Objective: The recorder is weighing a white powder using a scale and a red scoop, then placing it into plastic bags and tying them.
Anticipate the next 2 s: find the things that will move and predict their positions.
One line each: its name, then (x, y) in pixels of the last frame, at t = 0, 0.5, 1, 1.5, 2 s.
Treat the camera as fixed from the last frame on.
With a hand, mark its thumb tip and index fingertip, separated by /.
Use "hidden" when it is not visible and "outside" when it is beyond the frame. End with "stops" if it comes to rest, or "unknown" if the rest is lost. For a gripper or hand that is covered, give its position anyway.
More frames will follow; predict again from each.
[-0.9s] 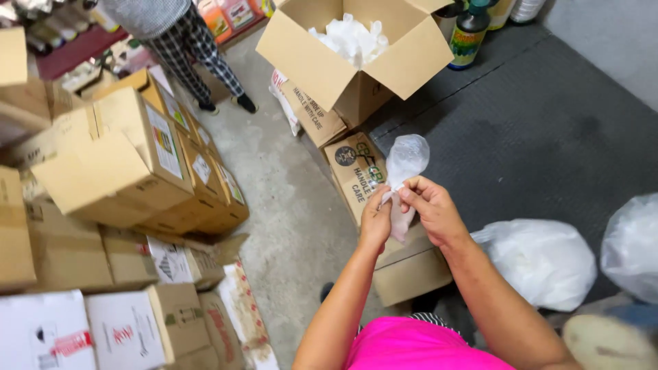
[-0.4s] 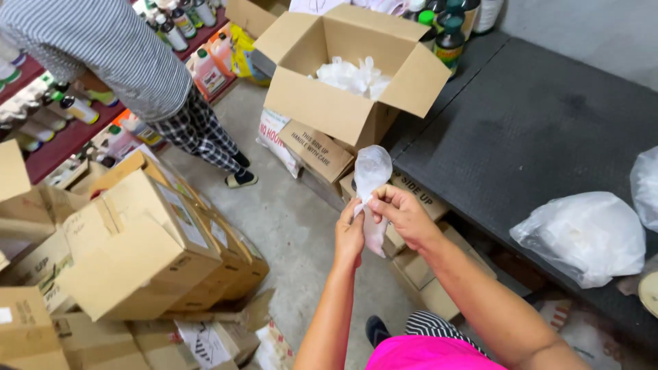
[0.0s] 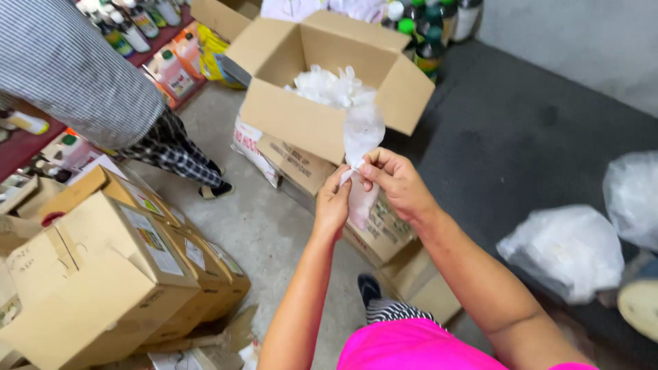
small clear plastic bag of white powder: (361, 164) (320, 69) (314, 58) (308, 60) (299, 60)
left hand: (347, 179)/(348, 165) (309, 86)/(312, 76) (310, 68)/(313, 63) (304, 66)/(306, 62) (317, 62)/(319, 43)
right hand: (363, 166)/(361, 168) (320, 62)/(322, 64) (305, 48)/(307, 49) (302, 57)/(304, 58) (324, 59)/(324, 58)

